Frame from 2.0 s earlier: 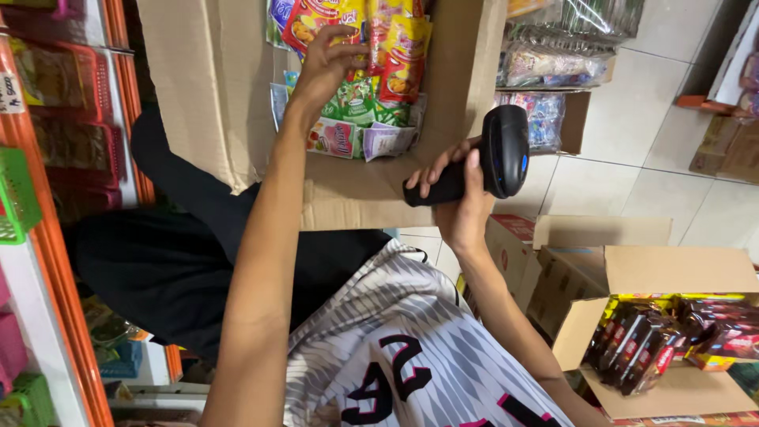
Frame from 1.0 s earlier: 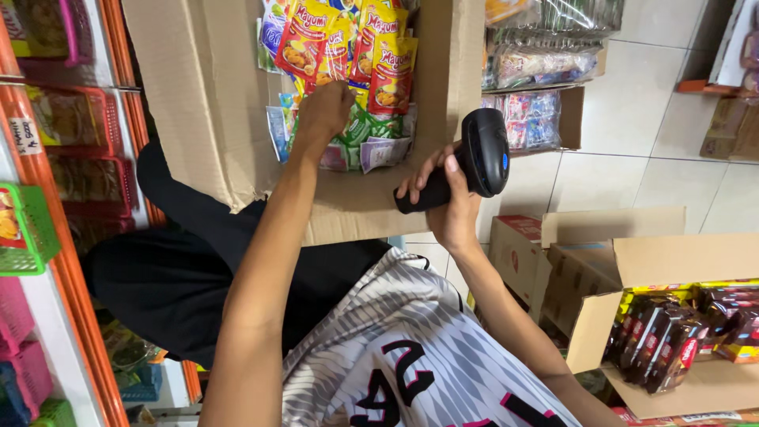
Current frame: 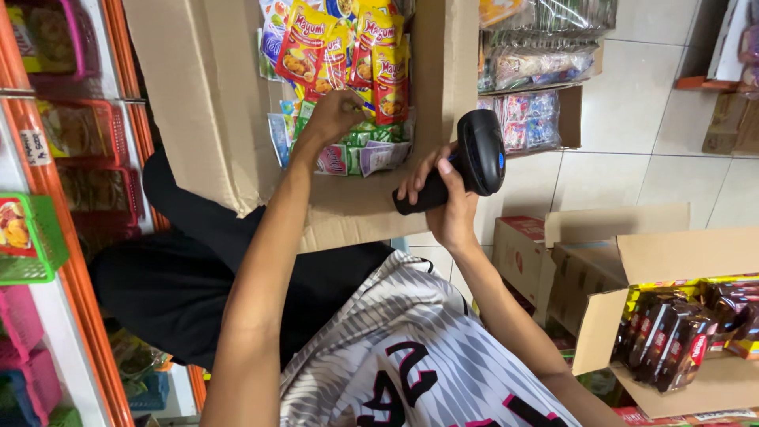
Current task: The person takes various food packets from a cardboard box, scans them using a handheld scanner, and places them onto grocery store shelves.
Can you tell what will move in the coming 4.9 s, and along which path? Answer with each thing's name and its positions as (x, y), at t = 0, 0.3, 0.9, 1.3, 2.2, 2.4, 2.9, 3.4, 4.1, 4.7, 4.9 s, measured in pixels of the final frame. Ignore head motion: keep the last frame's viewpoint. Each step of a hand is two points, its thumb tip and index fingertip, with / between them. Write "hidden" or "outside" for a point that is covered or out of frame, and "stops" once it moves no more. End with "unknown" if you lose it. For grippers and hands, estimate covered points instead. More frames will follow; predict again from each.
black handheld barcode scanner: (471, 160) (475, 168) (472, 172) (406, 247) (427, 205) (392, 215) (318, 271) (305, 308) (292, 317) (256, 368) (274, 362)
yellow and blue Blue Band sachet strip: (365, 109) (362, 107) (352, 180) (368, 300) (244, 319) (219, 314) (268, 375) (277, 366) (126, 349) (114, 346) (88, 360)
left hand: (366, 118)/(361, 108) (359, 99)/(353, 96) (345, 196)/(337, 186) (350, 395)/(328, 360) (143, 387)/(125, 399) (85, 380)/(65, 382) (287, 397)/(213, 355) (295, 369)/(288, 341) (157, 365)/(113, 313) (118, 373)/(90, 309) (67, 388)/(37, 325)
right hand: (443, 162)/(440, 162) (448, 168)/(446, 165) (418, 191)/(434, 165) (362, 257)/(372, 219) (408, 265)/(408, 232) (375, 271)/(368, 226) (342, 325)/(325, 299) (345, 354)/(307, 319) (281, 356)/(295, 353) (268, 412)/(266, 400) (283, 405)/(286, 391)

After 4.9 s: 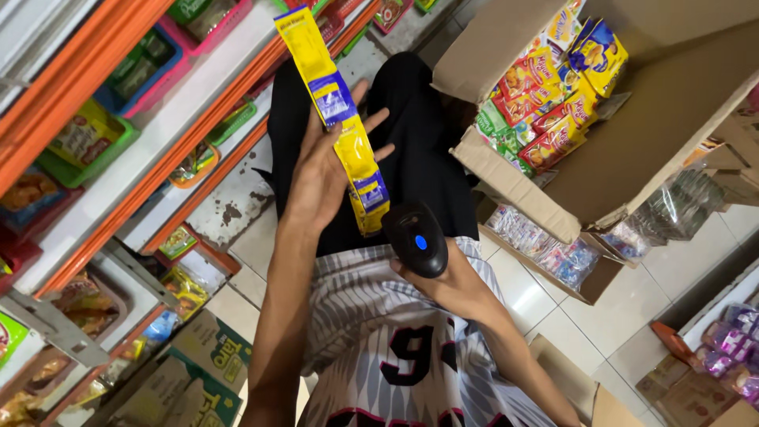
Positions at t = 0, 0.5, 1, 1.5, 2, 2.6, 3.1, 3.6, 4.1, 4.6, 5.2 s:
black handheld barcode scanner: (415, 237) (408, 249) (432, 230) (477, 156) (428, 226) (422, 243) (472, 202) (493, 167) (461, 179) (515, 157) (530, 139)
yellow and blue Blue Band sachet strip: (344, 125) (327, 129) (351, 144) (390, 156) (369, 110) (329, 128) (381, 115) (405, 164) (369, 148) (445, 189) (387, 177)
left hand: (338, 126)/(332, 78) (319, 127)/(312, 79) (358, 167)/(363, 124) (399, 184)/(411, 177) (379, 156)/(389, 144) (336, 134)/(345, 105) (378, 172)/(390, 154) (394, 189)/(402, 149) (383, 200)/(391, 141) (435, 264)/(435, 216) (385, 212)/(376, 177)
right hand: (395, 272)/(402, 265) (390, 284)/(402, 278) (395, 262)/(401, 227) (436, 183)/(431, 137) (403, 246)/(404, 246) (411, 279)/(426, 277) (432, 221)/(437, 203) (436, 190)/(458, 175) (418, 207)/(435, 196) (463, 177)/(483, 172) (453, 149)/(483, 102)

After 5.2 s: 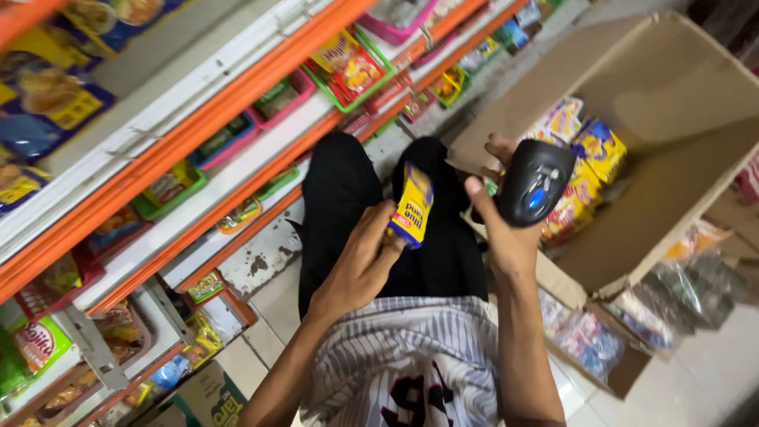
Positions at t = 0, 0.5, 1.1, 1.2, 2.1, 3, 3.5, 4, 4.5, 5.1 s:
black handheld barcode scanner: (534, 181) (419, 188) (404, 99) (402, 59) (344, 2) (402, 114) (575, 268) (578, 249) (565, 249) (566, 254)
yellow and blue Blue Band sachet strip: (412, 206) (340, 194) (310, 117) (296, 83) outside outside hidden hidden hidden hidden
red and yellow Mayumi packet: (569, 213) (569, 213) (569, 213) (569, 213) (569, 213) (569, 213) (569, 213) (569, 213) (605, 194) (619, 171)
left hand: (408, 239)/(402, 210) (358, 196)/(315, 152) (290, 165)/(282, 94) (273, 136)/(262, 63) (287, 7)/outside (310, 9)/outside (514, 172)/(526, 157) (537, 198)/(566, 156) (537, 211)/(542, 185) (525, 177)/(541, 176)
right hand: (468, 188)/(494, 151) (368, 217)/(378, 176) (360, 111)/(371, 93) (346, 81)/(370, 64) (326, 19)/outside (367, 122)/(383, 108) (529, 264)/(533, 267) (558, 245)/(565, 244) (546, 246)/(555, 245) (544, 246)/(548, 250)

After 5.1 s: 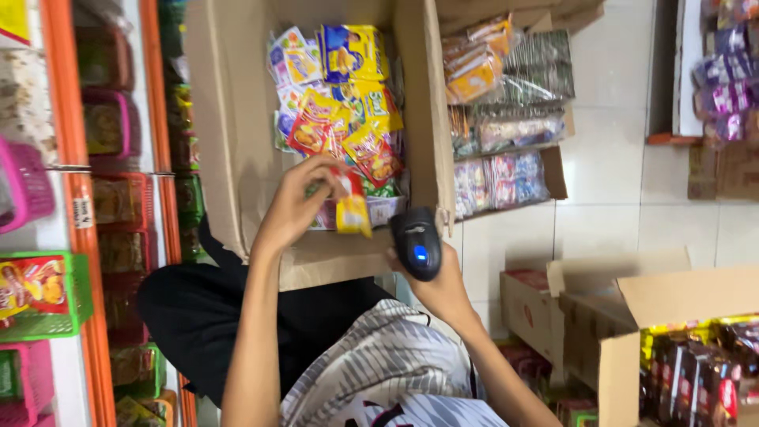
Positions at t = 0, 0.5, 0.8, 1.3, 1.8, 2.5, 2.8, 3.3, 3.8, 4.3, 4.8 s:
black handheld barcode scanner: (416, 243) (443, 239) (438, 246) (438, 247) (349, 280) (247, 371) (251, 375) (249, 379) (269, 364) (277, 356) (261, 404)
red and yellow Mayumi packet: (350, 199) (370, 206) (387, 194) (375, 180) (262, 332) (132, 417) outside (117, 426) (204, 408) (197, 386) outside
left hand: (330, 188)/(342, 173) (374, 213)/(368, 175) (392, 207)/(377, 153) (385, 195)/(362, 151) (265, 298)/(258, 294) (146, 380)/(159, 358) (159, 365)/(142, 356) (163, 357)/(149, 355) (196, 380)/(188, 368) (203, 365)/(187, 349) (179, 389)/(159, 368)
right hand: (389, 259)/(399, 251) (411, 247)/(423, 250) (410, 253)/(418, 251) (400, 255)/(403, 243) (308, 307)/(325, 294) (237, 405)/(252, 391) (239, 408)/(252, 395) (242, 411)/(258, 399) (237, 379)/(252, 346) (251, 374)/(267, 350) (288, 414)/(280, 402)

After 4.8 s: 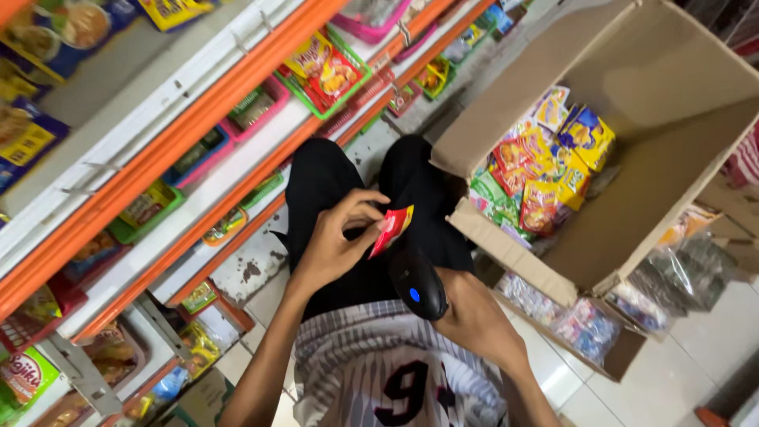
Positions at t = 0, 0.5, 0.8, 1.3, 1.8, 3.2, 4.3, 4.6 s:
black handheld barcode scanner: (417, 282) (421, 287) (422, 279) (420, 278) (444, 283) (465, 203) (413, 135) (412, 143)
red and yellow Mayumi packet: (391, 229) (385, 225) (390, 218) (385, 225) (388, 228) (385, 219) (341, 68) (342, 68)
left hand: (385, 223)/(385, 199) (379, 217)/(376, 193) (381, 218)/(374, 189) (376, 226)/(366, 205) (378, 233)/(352, 218) (372, 246)/(354, 246) (344, 83)/(322, 61) (338, 88)/(335, 49)
right hand: (432, 305)/(434, 292) (432, 304)/(436, 294) (433, 302)/(438, 290) (433, 301)/(438, 288) (462, 312)/(462, 285) (435, 237)/(441, 230) (384, 148)/(385, 135) (385, 154)/(384, 142)

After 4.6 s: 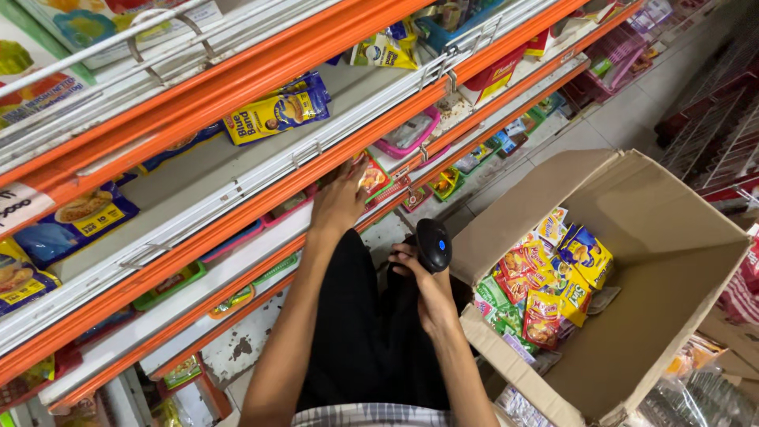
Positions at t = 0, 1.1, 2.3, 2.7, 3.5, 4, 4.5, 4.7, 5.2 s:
black handheld barcode scanner: (431, 247) (607, 372) (642, 413) (570, 371) (548, 339) (536, 327) (464, 374) (448, 397) (441, 398)
red and yellow Mayumi packet: (371, 177) (390, 190) (390, 190) (390, 190) hidden hidden hidden hidden hidden
red and yellow Mayumi packet: (542, 318) (542, 318) (552, 316) (491, 305) (489, 331) (479, 320) (401, 317) (401, 331) (391, 327)
left hand: (364, 189)/(364, 155) (534, 304)/(549, 291) (549, 310)/(542, 280) (501, 298)/(518, 297) (476, 356)/(466, 302) (460, 366)/(450, 314) (394, 304)/(389, 293) (393, 308)/(385, 296) (388, 310)/(385, 302)
right hand: (405, 256)/(404, 243) (586, 361)/(572, 362) (611, 389)/(595, 389) (533, 358)/(531, 366) (483, 340)/(510, 338) (474, 325)/(495, 328) (457, 379)/(467, 367) outside/(463, 399) outside/(457, 408)

